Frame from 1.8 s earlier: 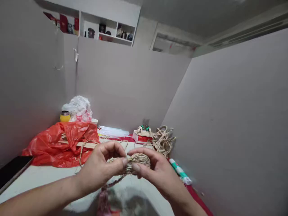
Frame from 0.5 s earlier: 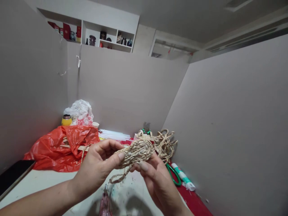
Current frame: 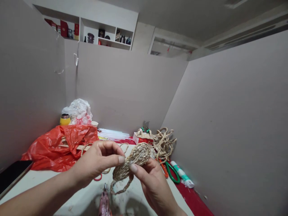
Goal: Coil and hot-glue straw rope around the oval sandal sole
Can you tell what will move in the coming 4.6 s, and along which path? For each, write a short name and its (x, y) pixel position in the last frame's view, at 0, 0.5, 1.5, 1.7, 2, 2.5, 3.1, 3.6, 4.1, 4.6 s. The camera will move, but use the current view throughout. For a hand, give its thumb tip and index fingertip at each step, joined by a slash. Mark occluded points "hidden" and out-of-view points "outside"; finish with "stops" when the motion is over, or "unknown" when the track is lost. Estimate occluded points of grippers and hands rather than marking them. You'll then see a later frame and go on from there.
oval coiled straw rope sandal sole: (131, 161) (133, 163) (128, 152) (127, 154) (125, 158) (123, 163) (120, 157) (121, 162) (120, 161) (119, 160)
left hand: (126, 160)/(123, 160) (127, 161)/(124, 163) (125, 155)/(120, 153) (128, 160)/(130, 155) (129, 163)/(134, 157) (131, 167)/(133, 164) (126, 159)/(127, 160) (128, 161)/(127, 151) (128, 164)/(124, 154) (129, 164)/(124, 149)
right hand: (131, 165)/(128, 163) (130, 168)/(129, 165) (134, 161)/(133, 162) (135, 161)/(132, 162) (133, 162)/(131, 164) (132, 165)/(131, 169) (130, 167)/(129, 170) (132, 165)/(130, 169) (131, 164)/(135, 170) (131, 164)/(133, 170)

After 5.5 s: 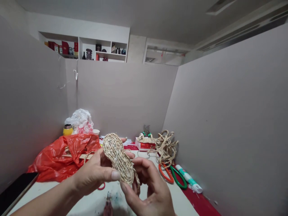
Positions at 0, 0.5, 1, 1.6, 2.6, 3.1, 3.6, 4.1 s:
oval coiled straw rope sandal sole: (119, 160) (116, 167) (114, 161) (124, 154) (126, 171) (125, 179) (119, 178) hidden
left hand: (120, 177)/(123, 144) (112, 188)/(119, 140) (112, 178)/(117, 135) (97, 134)/(102, 121) (132, 172)/(134, 175) (132, 185)/(131, 187) (122, 162)/(120, 166) (134, 181)/(125, 188)
right hand: (123, 181)/(131, 163) (126, 189)/(132, 165) (122, 184)/(127, 159) (133, 161)/(135, 156) (147, 166)/(144, 170) (155, 157)/(161, 169) (143, 166)/(136, 177) (143, 169)/(129, 182)

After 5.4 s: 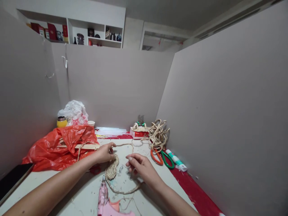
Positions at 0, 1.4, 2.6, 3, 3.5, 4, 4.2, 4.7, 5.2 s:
oval coiled straw rope sandal sole: (112, 167) (117, 184) (120, 192) (117, 188) (116, 188) (117, 188) (118, 187) (115, 185) (114, 183)
left hand: (117, 154)/(117, 150) (117, 182)/(113, 182) (120, 189)/(124, 198) (117, 184)/(123, 188) (116, 184)/(123, 186) (116, 183)/(118, 194) (116, 185)/(116, 196) (116, 182)/(119, 186) (114, 179)/(118, 182)
right hand: (128, 157)/(127, 159) (129, 167)/(121, 163) (137, 164)/(123, 157) (125, 172)/(124, 174) (127, 170)/(124, 173) (124, 171)/(125, 170) (126, 170)/(127, 174) (124, 172)/(125, 175) (122, 176)/(124, 175)

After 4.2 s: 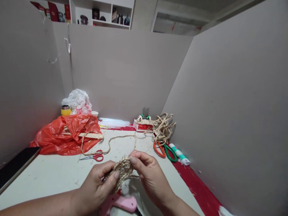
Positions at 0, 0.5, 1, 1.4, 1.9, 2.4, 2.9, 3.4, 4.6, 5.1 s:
oval coiled straw rope sandal sole: (121, 174) (118, 172) (117, 170) (119, 172) (119, 175) (122, 178) (128, 171) (120, 180) (86, 127) (100, 148)
pink hot glue gun: (116, 202) (116, 202) (116, 202) (116, 202) (116, 202) (116, 202) (116, 202) (116, 202) hidden (133, 161)
left hand: (119, 172)/(119, 182) (119, 169)/(122, 173) (117, 167)/(121, 169) (118, 168)/(122, 171) (117, 172)/(120, 181) (119, 176)/(120, 188) (117, 154)/(122, 163) (120, 177)/(127, 178) (91, 131)/(88, 129) (105, 145)/(106, 141)
right hand: (130, 159)/(130, 163) (127, 161)/(128, 163) (126, 164)/(127, 164) (125, 167)/(124, 161) (127, 171)/(122, 167) (135, 156)/(122, 166) (136, 152)/(133, 158) (131, 164)/(125, 159) unknown

